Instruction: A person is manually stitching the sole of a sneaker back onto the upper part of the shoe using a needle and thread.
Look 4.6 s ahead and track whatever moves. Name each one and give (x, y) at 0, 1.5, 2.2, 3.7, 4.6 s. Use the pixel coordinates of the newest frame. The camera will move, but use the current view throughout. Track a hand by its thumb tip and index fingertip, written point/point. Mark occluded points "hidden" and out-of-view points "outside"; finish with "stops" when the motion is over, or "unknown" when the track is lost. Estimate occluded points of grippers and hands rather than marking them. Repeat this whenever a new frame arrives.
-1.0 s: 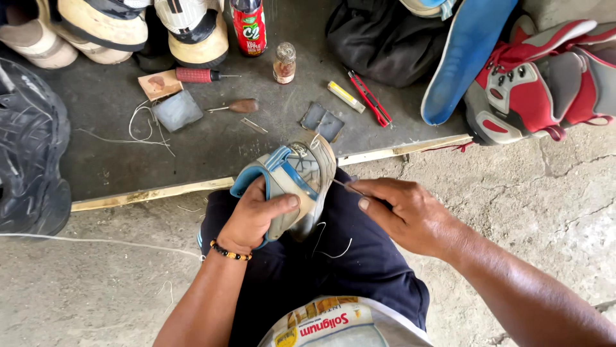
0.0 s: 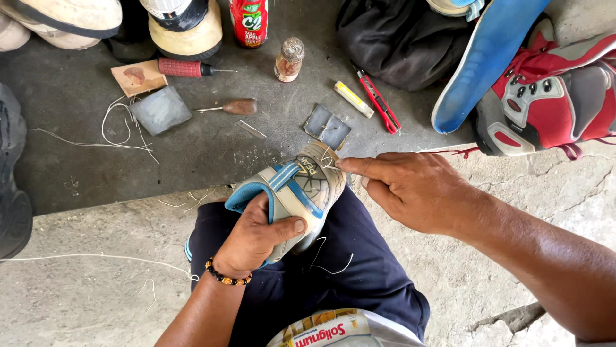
white and blue sneaker: (294, 198) (294, 190) (293, 199) (315, 272) (307, 270)
stitching awl: (334, 168) (329, 165) hidden (369, 247) hidden
long white thread: (101, 255) (101, 255) (101, 255) (117, 287) outside
left hand: (309, 222)/(307, 202) (308, 220)/(315, 205) (307, 224)/(311, 207) (236, 290)/(231, 282) outside
right hand: (368, 178)/(339, 161) (351, 167)/(358, 164) (337, 171)/(341, 164) (379, 255)/(389, 246) (376, 246)/(370, 241)

